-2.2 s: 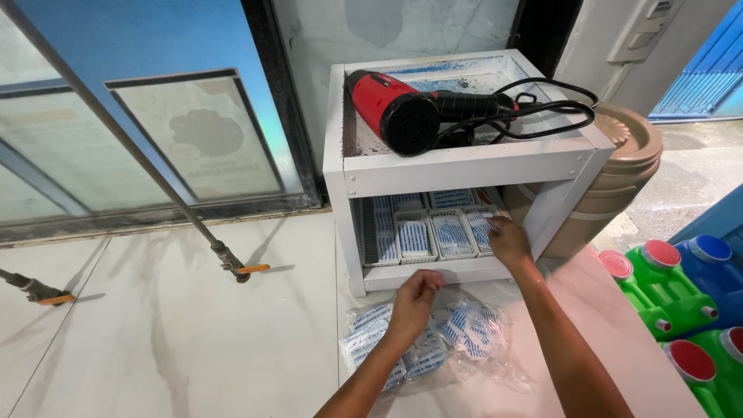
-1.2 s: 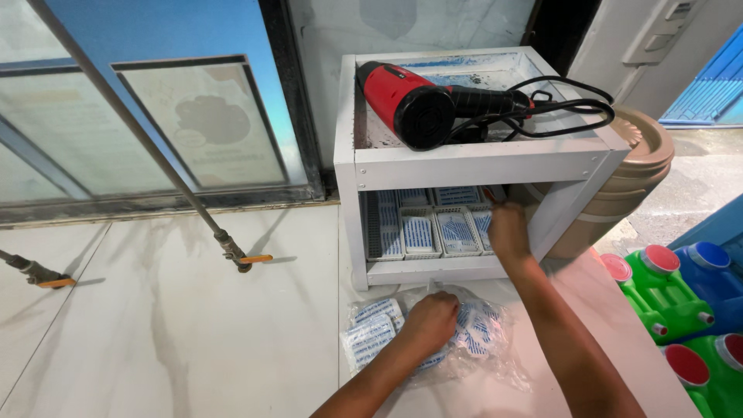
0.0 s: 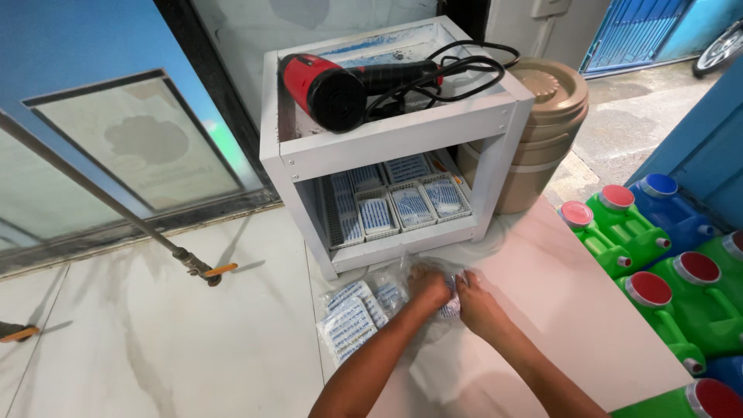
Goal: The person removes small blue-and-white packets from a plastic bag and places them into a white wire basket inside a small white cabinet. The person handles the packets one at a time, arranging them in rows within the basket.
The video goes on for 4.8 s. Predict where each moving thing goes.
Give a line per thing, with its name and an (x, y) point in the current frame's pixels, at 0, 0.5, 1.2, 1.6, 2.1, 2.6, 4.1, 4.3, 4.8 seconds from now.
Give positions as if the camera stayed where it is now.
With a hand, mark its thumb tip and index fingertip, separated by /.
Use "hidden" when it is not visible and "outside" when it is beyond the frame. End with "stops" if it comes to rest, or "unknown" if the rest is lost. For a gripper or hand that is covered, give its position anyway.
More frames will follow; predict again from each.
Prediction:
bunch of blue-and-white packets: (450, 296) (452, 286) (437, 295) (434, 299) (425, 283) (416, 280) (390, 268) (392, 260) (381, 253)
left hand: (452, 292)/(436, 272) (445, 285)/(432, 268) (419, 292)/(424, 280) (419, 290)/(420, 282) (407, 277)/(410, 271) (411, 274)/(409, 262) (394, 256)/(392, 250) (388, 254)/(387, 249) (375, 247)/(377, 239)
right hand: (468, 301)/(460, 275) (468, 300)/(469, 270) (443, 297)/(439, 289) (440, 285)/(437, 280) (443, 272)/(439, 267) (435, 268)/(437, 267) (406, 249)/(410, 245) (417, 236)/(415, 229) (417, 238)/(411, 234)

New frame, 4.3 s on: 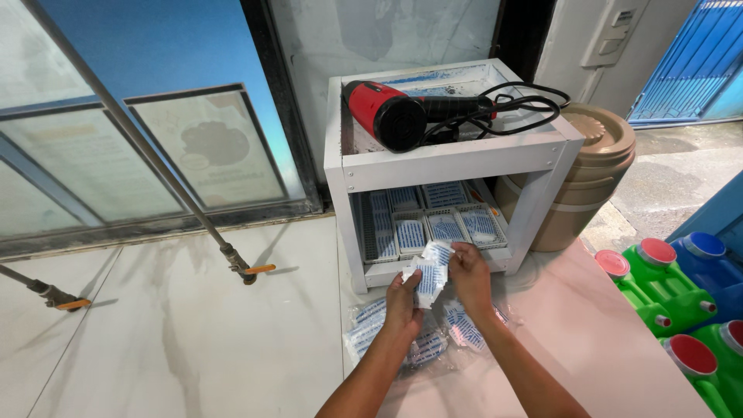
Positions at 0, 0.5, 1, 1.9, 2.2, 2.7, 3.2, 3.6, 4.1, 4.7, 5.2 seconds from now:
bunch of blue-and-white packets: (430, 273) (420, 267) (424, 247) (429, 255) (433, 248) (439, 261) (434, 240) (440, 235) (443, 229) stops
left hand: (419, 271)/(419, 266) (408, 262)/(410, 255) (413, 250)/(410, 241) (426, 249)/(422, 240) (424, 249)/(417, 239) (430, 258)/(433, 242) (426, 249)/(414, 233) (433, 247)/(424, 229) (425, 233)/(422, 216) (425, 202)/(427, 202) (427, 227)/(430, 223)
right hand: (450, 257)/(449, 250) (449, 259)/(444, 254) (438, 266)/(449, 247) (442, 236)/(440, 233) (455, 231)/(453, 229) (434, 235)/(430, 232) (454, 245)/(459, 245) (460, 238)/(457, 235) (454, 235)/(454, 228) (457, 218)/(456, 210) (454, 230)/(452, 225)

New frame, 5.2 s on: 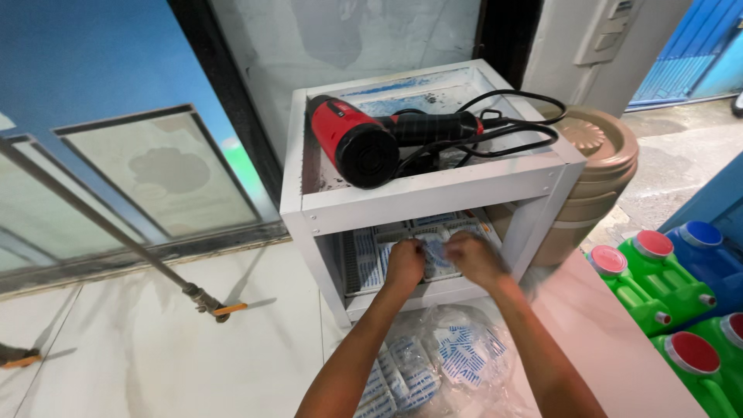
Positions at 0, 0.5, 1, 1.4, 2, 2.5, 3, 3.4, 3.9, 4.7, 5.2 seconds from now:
left hand: (419, 249)/(421, 244) (425, 247)/(424, 242) (429, 242)/(422, 238) (415, 238)/(412, 236) (405, 226)/(403, 226) (439, 259)/(429, 267) (425, 257)/(424, 257) (423, 239)/(419, 243) (426, 242)/(416, 238) (422, 229)/(419, 231) (425, 229)/(422, 232)
right hand: (447, 254)/(445, 247) (440, 259)/(440, 247) (440, 254)/(441, 241) (442, 260)/(443, 250) (452, 253)/(446, 248) (451, 252)/(444, 244) (445, 258)/(449, 255) (441, 265)/(444, 256) (440, 266)/(436, 261) (430, 266)/(430, 258) (430, 276)/(429, 263)

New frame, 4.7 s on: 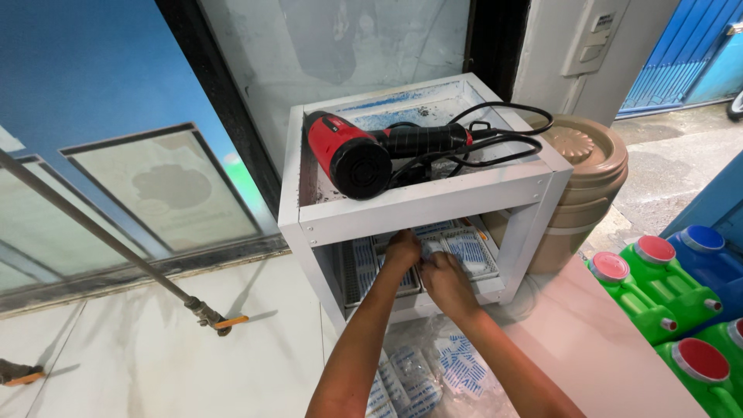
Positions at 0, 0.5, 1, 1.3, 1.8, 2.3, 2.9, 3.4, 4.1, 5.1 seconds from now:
bunch of blue-and-white packets: (431, 250) (430, 258) (436, 262) (434, 271) stops
bunch of blue-and-white packets: (462, 362) (462, 362) (462, 362) (462, 362) (473, 370) (472, 364) (474, 362) (463, 370) (476, 376) (475, 377)
clear plastic bag: (464, 367) (464, 367) (464, 367) (464, 367) (471, 377) (470, 372) (469, 375) (467, 384) stops
left hand: (416, 242)/(414, 244) (420, 242)/(417, 245) (420, 267)/(422, 264) (425, 281)/(427, 277) (466, 354)/(455, 337) (465, 355)/(451, 338) (462, 356)/(464, 348) (448, 356)/(447, 347) (455, 373)/(460, 357) (452, 368)/(460, 359)
right hand: (425, 278)/(424, 270) (424, 288)/(423, 275) (468, 278)/(456, 265) (485, 307)/(473, 301) (484, 384)/(478, 350) (485, 375)/(485, 348) (482, 371)/(480, 342) (476, 368)/(470, 337) (488, 372)/(478, 363) (487, 388)/(484, 360)

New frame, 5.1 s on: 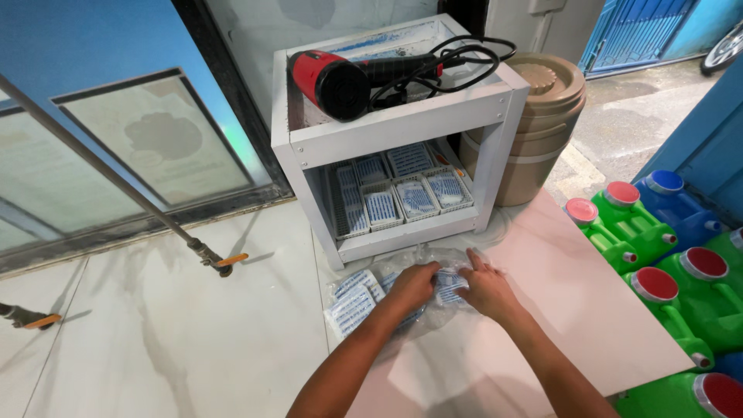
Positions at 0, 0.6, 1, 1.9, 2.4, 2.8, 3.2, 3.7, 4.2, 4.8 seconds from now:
bunch of blue-and-white packets: (450, 286) (452, 287) (452, 287) (453, 289) (453, 284) (449, 282) (444, 282) (442, 285) (441, 249) (424, 245)
left hand: (430, 279)/(438, 273) (432, 279)/(439, 273) (437, 281)/(442, 272) (435, 287)/(446, 276) (431, 278)/(441, 270) (432, 276)/(439, 267) (431, 285)/(442, 271) (425, 280)/(434, 276) (430, 243)/(429, 236) (408, 242)/(403, 234)
right hand: (461, 294)/(459, 273) (464, 285)/(462, 284) (464, 289)/(464, 292) (461, 280)/(459, 275) (469, 279)/(466, 272) (457, 286)/(455, 278) (450, 286)/(446, 281) (447, 290)/(445, 268) (448, 249)/(448, 234) (430, 267)/(441, 249)

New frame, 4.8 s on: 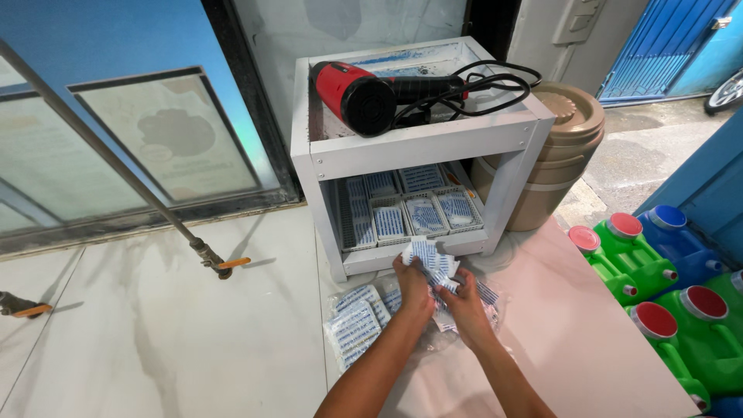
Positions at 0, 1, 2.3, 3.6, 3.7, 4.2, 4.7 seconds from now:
left hand: (415, 258)/(410, 250) (430, 260)/(427, 250) (422, 257)/(410, 238) (425, 260)/(413, 244) (425, 261)/(415, 243) (416, 251)/(421, 245) (412, 242)/(420, 237)
right hand: (437, 286)/(449, 268) (439, 266)/(446, 255) (443, 281)/(460, 252) (465, 259)/(455, 253) (462, 266)/(459, 255) (448, 268)/(446, 252) (439, 267)/(438, 243)

